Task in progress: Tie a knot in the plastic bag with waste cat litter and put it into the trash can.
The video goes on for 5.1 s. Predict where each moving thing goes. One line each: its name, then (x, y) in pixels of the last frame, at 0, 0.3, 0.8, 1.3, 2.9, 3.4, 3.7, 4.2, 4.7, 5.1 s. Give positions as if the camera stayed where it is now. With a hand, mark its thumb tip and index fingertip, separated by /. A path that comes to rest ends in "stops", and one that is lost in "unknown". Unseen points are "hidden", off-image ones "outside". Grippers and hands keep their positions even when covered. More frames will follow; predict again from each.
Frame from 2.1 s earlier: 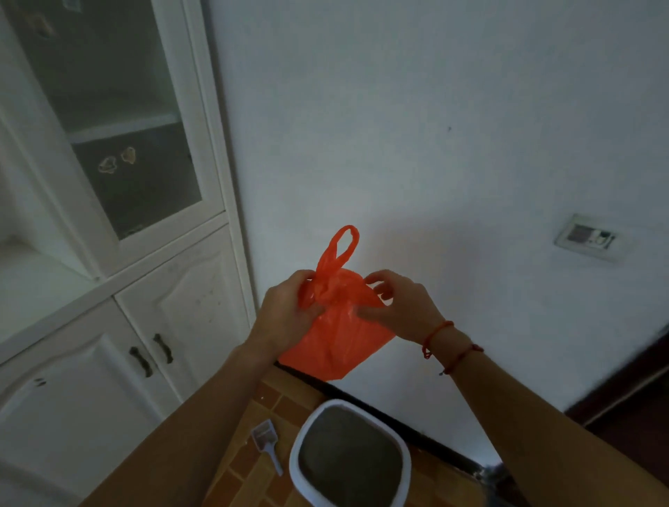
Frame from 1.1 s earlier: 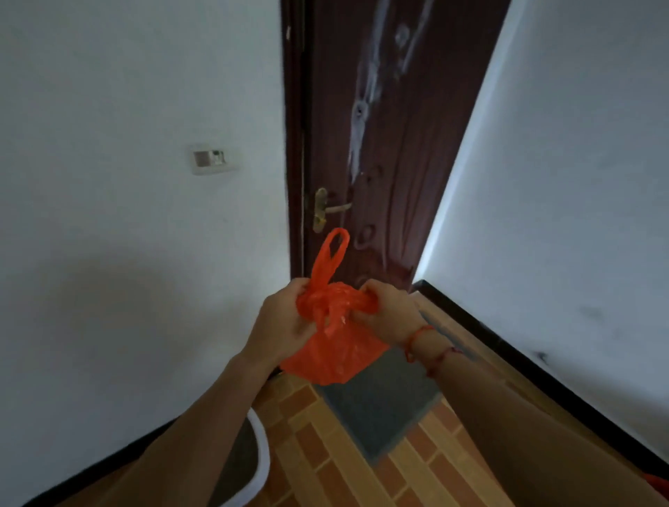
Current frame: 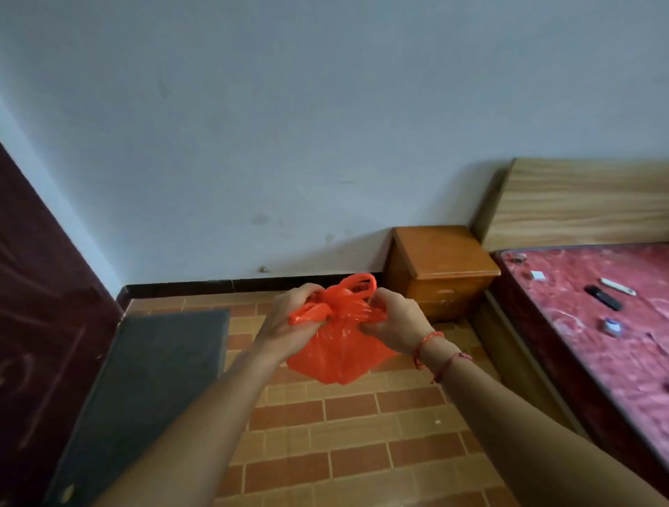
red plastic bag: (340, 337) (363, 331) (393, 290) (396, 250) hidden (366, 301) stops
left hand: (330, 312)/(332, 297) (358, 306)/(357, 289) (390, 272)/(388, 259) (393, 235)/(391, 229) unknown
right hand: (361, 324)/(368, 309) (386, 321)/(395, 308) (413, 283)/(419, 276) (413, 247)/(415, 241) unknown

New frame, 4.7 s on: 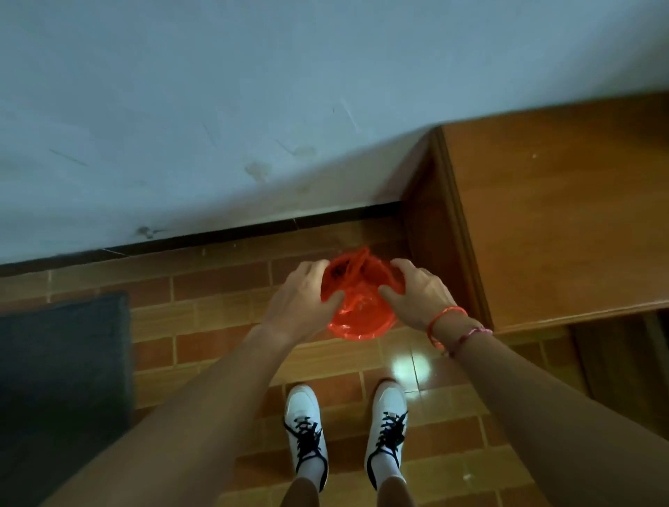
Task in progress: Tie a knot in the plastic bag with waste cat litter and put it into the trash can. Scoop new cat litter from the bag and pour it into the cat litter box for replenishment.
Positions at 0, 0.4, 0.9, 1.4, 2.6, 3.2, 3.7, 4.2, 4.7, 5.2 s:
left hand: (344, 287)/(331, 258) (339, 225)/(289, 147) unknown
right hand: (379, 287)/(391, 261) (440, 236)/(465, 173) unknown

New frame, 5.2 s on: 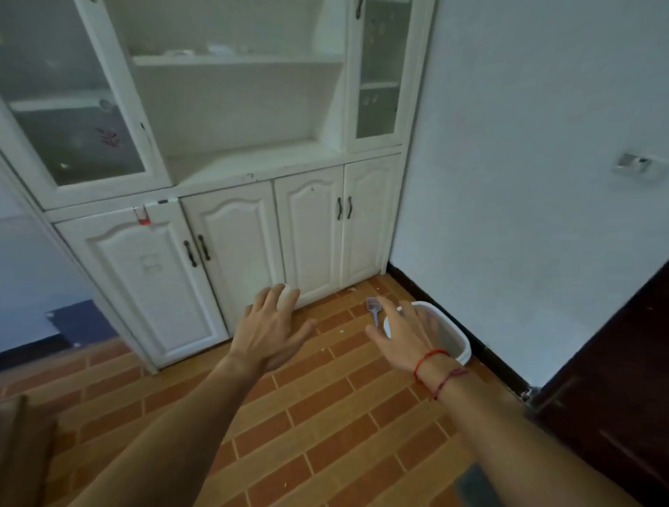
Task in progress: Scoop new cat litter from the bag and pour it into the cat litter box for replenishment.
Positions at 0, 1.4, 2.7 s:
left hand: (314, 318)/(295, 291) (341, 250)/(327, 245) (325, 234)/(318, 234)
right hand: (369, 323)/(378, 295) (375, 259)/(382, 247) (351, 238)/(355, 234)

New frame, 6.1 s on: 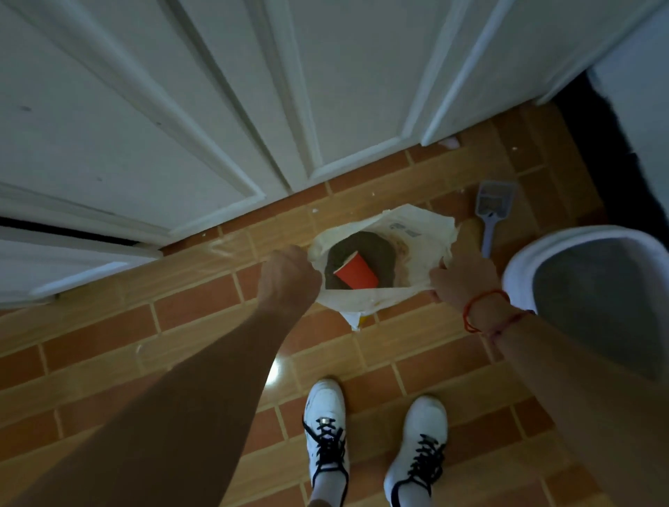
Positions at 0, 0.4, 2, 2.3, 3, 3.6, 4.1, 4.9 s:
white cat litter bag: hidden (471, 284) (499, 304) (479, 300) (473, 305) (466, 289) (470, 294) (471, 303)

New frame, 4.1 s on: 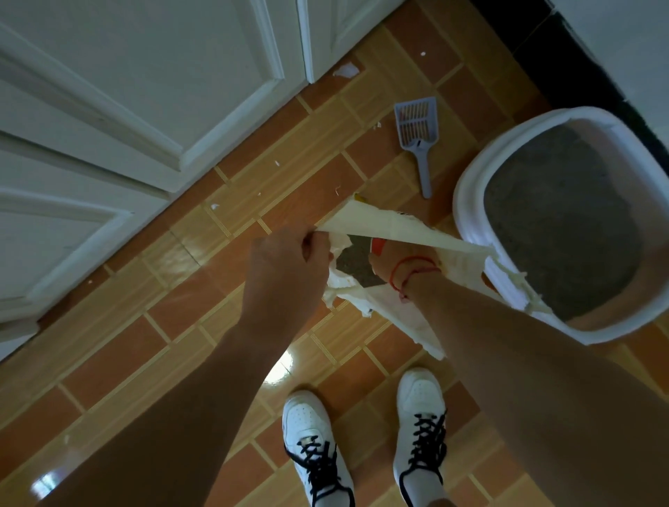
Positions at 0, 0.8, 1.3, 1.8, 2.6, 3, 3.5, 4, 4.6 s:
white cat litter bag: (392, 267) (400, 277) (410, 288) (401, 293) (452, 289) (465, 262) (451, 256) (458, 257) (468, 262)
red paper cup: (378, 251) (365, 262) (356, 269) (406, 278) (647, 217) outside outside outside outside
left hand: (314, 227)/(321, 251) (317, 237)/(325, 256) (335, 245)/(334, 270) (317, 276)/(325, 307) (421, 276)/(415, 318) (465, 281)/(488, 315) (460, 281)/(468, 303) (475, 276)/(479, 303) (474, 278)/(475, 314)
right hand: (371, 247)/(382, 238) (342, 259)/(366, 249) (350, 260)/(366, 252) (424, 287)/(403, 252) outside/(649, 203) outside outside outside outside

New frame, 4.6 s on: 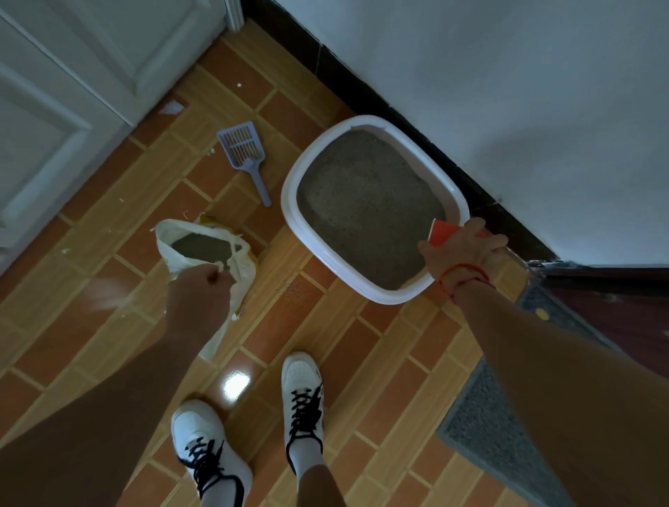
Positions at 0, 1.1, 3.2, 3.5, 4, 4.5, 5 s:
white cat litter bag: (207, 261) (136, 296) (146, 289) (148, 299) (144, 310) (168, 298) (193, 280)
red paper cup: (445, 235) (153, 286) (178, 282) (177, 277) (161, 272) (206, 235) (343, 234)
left hand: (221, 272)/(217, 299) (68, 298)/(84, 315) (84, 290)/(89, 299) (83, 298)/(88, 308) (101, 308)/(100, 316) (135, 321)/(143, 312) (186, 292)/(198, 299)
right hand: (421, 243)/(474, 230) (139, 296)/(164, 253) (175, 267)/(184, 262) (178, 265)/(185, 255) (177, 268)/(163, 250) (223, 239)/(215, 216) (346, 235)/(347, 233)

